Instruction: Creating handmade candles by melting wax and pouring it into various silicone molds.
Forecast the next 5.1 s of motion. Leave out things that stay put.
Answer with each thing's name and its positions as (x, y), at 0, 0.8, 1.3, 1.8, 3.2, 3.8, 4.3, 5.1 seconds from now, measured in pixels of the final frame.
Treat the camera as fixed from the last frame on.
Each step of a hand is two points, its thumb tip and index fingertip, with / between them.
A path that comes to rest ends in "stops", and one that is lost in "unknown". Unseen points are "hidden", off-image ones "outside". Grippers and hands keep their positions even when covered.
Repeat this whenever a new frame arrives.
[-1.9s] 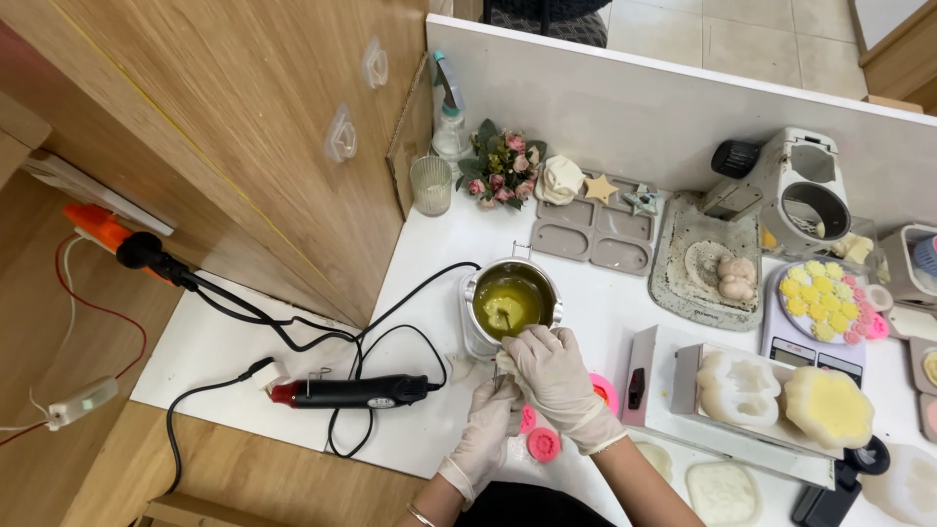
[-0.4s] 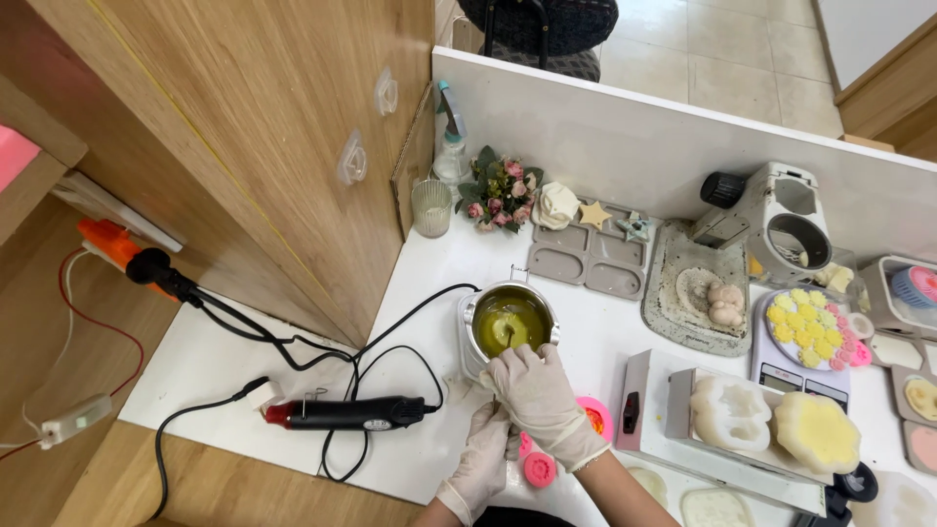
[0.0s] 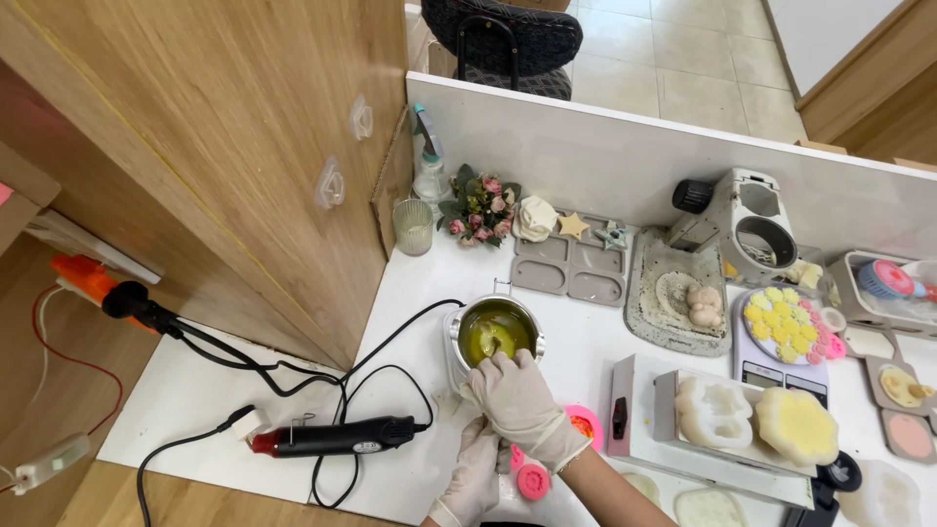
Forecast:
thin metal stirring spoon: (495, 350) (517, 366) (505, 371) (526, 365) (538, 357) (519, 340) (510, 365) (508, 372)
pale yellow wax lump: (495, 338) (493, 346) (489, 347) (484, 345) (492, 337) (490, 355) (480, 364) (472, 355)
left hand: (499, 425)/(499, 423) (506, 407)/(507, 426) (505, 415)/(504, 427) (504, 408)/(506, 426) stops
right hand: (468, 393)/(483, 383) (524, 411)/(525, 377) (510, 413)/(507, 378) (543, 375)/(536, 360) (560, 348)/(545, 358) (541, 349)/(530, 348) (542, 354)/(524, 364) (546, 365)/(523, 373)

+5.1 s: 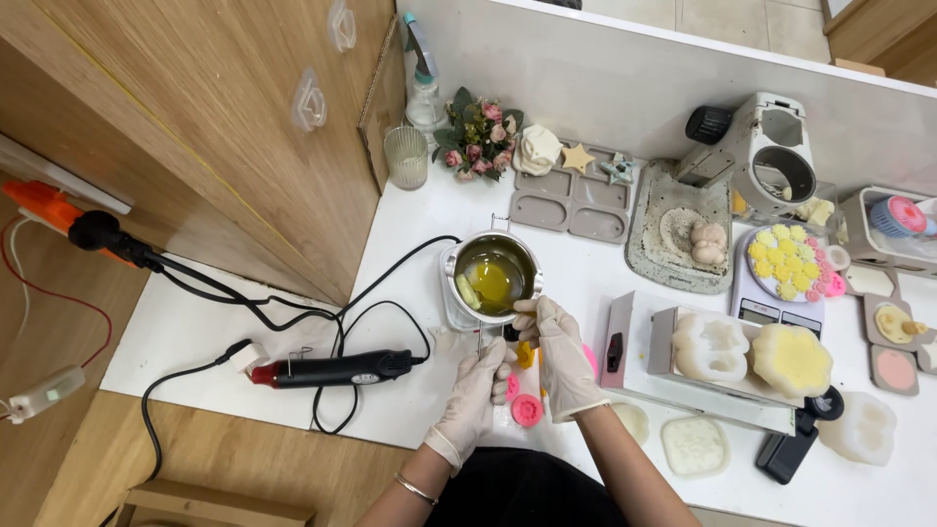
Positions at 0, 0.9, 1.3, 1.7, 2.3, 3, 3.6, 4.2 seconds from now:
thin metal stirring spoon: (504, 309) (514, 304) (523, 309) (523, 286) (506, 287) (504, 274) (517, 265) (506, 286)
pale yellow wax lump: (467, 291) (481, 267) (501, 280) (494, 285) stops
right hand: (544, 302)/(519, 310) (559, 298)/(532, 305) (548, 303)/(536, 314) (540, 301)/(533, 298) (517, 296)/(512, 295) (512, 297)/(509, 289) (532, 280)/(523, 272) (519, 297)/(516, 291)

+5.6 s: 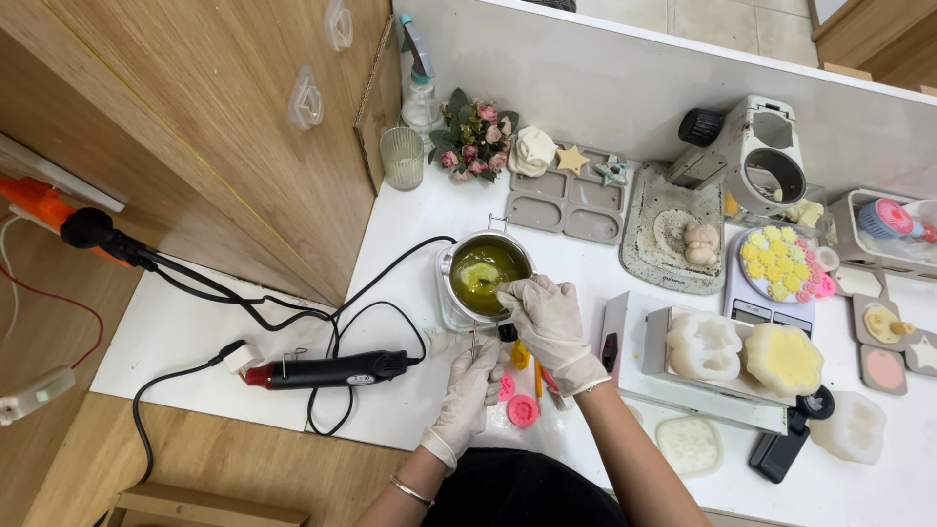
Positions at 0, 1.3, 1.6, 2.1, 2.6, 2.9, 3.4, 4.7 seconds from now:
thin metal stirring spoon: (492, 288) (494, 278) (493, 279) (497, 277) (496, 284) (499, 278) (511, 273) (503, 283)
right hand: (506, 302)/(501, 296) (507, 287)/(504, 285) (506, 285)/(501, 284) (506, 284)/(502, 280) (504, 283)/(504, 283) (517, 281)/(509, 278) (531, 278)/(521, 273) (504, 317)/(506, 293)

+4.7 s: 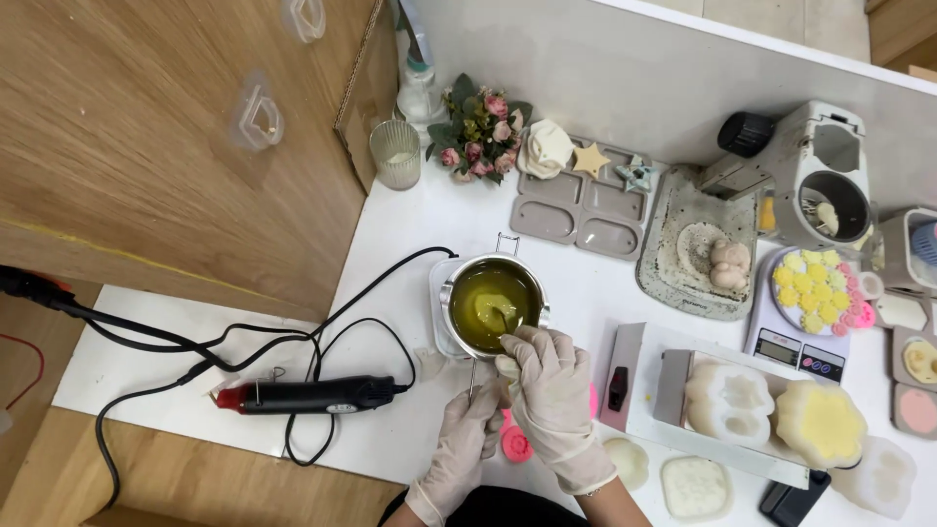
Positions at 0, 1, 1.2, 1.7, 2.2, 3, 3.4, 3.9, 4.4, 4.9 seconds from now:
thin metal stirring spoon: (507, 325) (496, 320) (489, 331) (485, 339) (482, 342) (483, 338) (488, 328) (488, 329) (488, 344) (500, 351)
pale yellow wax lump: (493, 309) (495, 305) (489, 316) (487, 324) (486, 329) (488, 323) (487, 318) (484, 321) (474, 336) (480, 334)
right hand: (505, 366)/(509, 338) (491, 373)/(491, 342) (489, 386)/(485, 355) (491, 394)/(485, 366) (484, 391)/(479, 367) (476, 375)/(478, 360) (483, 369)/(482, 351) (481, 376)/(480, 359) (494, 367)/(494, 354) (517, 377)/(519, 359)

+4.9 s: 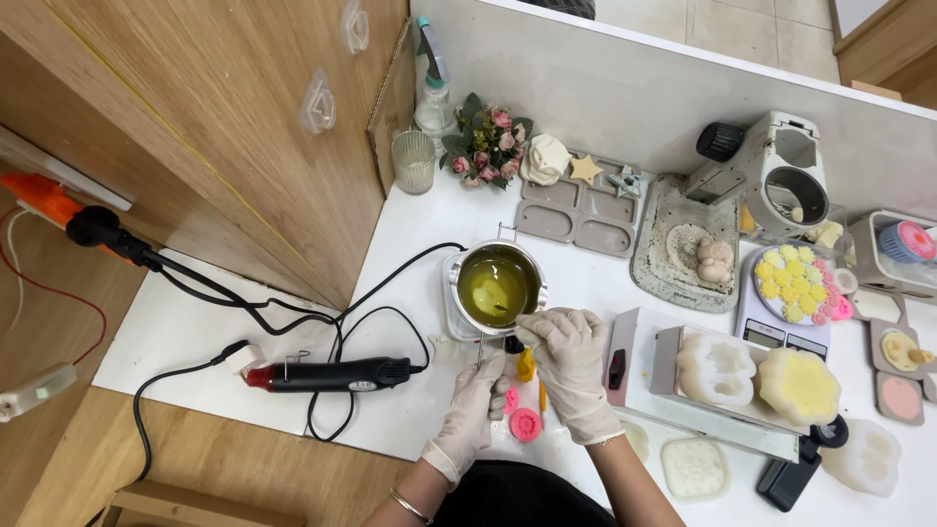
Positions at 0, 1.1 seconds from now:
right hand: (523, 334)/(525, 318) (494, 336)/(492, 318)

